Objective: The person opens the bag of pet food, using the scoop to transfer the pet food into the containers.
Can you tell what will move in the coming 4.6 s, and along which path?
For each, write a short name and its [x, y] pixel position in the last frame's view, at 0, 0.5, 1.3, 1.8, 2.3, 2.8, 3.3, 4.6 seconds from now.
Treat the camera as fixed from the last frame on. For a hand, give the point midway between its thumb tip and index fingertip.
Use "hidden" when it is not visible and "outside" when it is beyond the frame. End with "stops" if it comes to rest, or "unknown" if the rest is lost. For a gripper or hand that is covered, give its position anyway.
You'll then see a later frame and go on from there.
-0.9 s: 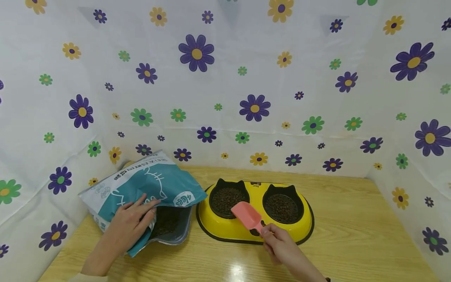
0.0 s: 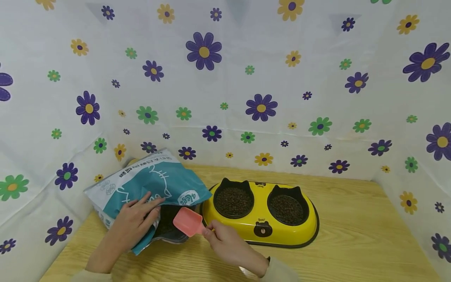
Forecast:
pink plastic scoop: [194, 226] [185, 221] [179, 218] [178, 227] [177, 229] [181, 230] [186, 230] [264, 211]
right hand: [198, 228] [188, 225] [181, 226] [177, 229] [178, 229] [185, 234] [188, 234] [260, 216]

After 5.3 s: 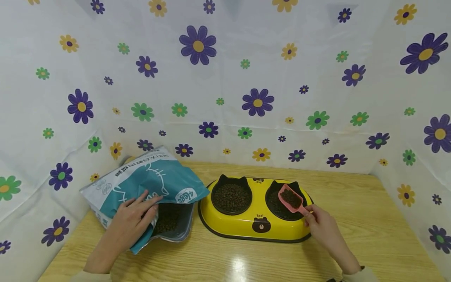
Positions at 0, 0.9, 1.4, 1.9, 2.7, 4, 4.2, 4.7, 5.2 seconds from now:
pink plastic scoop: [296, 204] [301, 201] [301, 198] [262, 217] [190, 223] [174, 215] [177, 217] [180, 223] [181, 223]
right hand: [291, 208] [297, 209] [296, 205] [263, 221] [196, 225] [178, 220] [179, 223] [183, 221] [186, 225]

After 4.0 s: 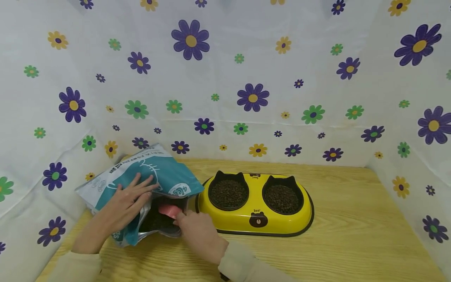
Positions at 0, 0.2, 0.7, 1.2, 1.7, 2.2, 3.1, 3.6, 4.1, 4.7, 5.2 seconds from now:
pink plastic scoop: [171, 212] [174, 214] [177, 220] [178, 219] [175, 223] [198, 223] [259, 208] [296, 200] [297, 197] stops
right hand: [175, 217] [176, 220] [180, 217] [183, 221] [181, 225] [202, 226] [257, 215] [287, 206] stops

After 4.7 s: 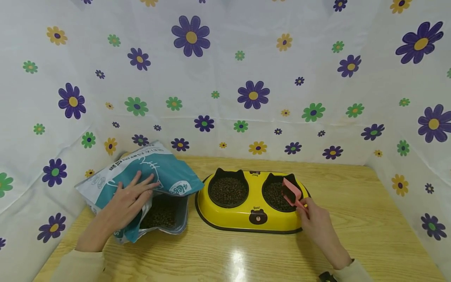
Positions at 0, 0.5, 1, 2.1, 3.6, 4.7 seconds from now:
pink plastic scoop: [295, 196] [295, 194] [298, 193] [331, 205] [333, 214] [335, 214]
right hand: [286, 203] [288, 203] [292, 202] [325, 214] [321, 225] [268, 200]

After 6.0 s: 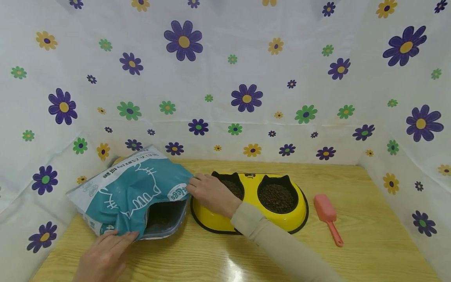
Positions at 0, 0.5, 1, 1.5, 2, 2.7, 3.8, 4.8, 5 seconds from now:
teal and white pet food bag: [130, 195] [128, 189] [125, 187] [124, 188] [124, 188] [125, 191] stops
left hand: [132, 237] [76, 177] [65, 159] [68, 154] [78, 151] [98, 155] [108, 151] [114, 149] [119, 146]
right hand: [185, 187] [175, 143] [161, 130] [154, 132] [152, 133] [148, 141] [149, 140] [139, 144] [137, 143]

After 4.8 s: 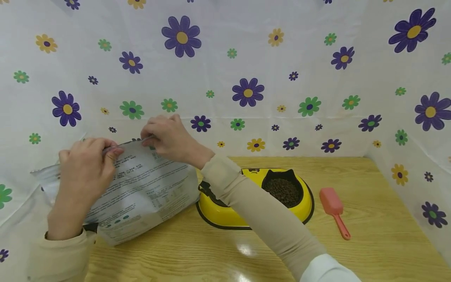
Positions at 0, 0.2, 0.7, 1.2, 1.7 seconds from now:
left hand: [117, 148] [122, 145] [126, 144] [114, 152] unknown

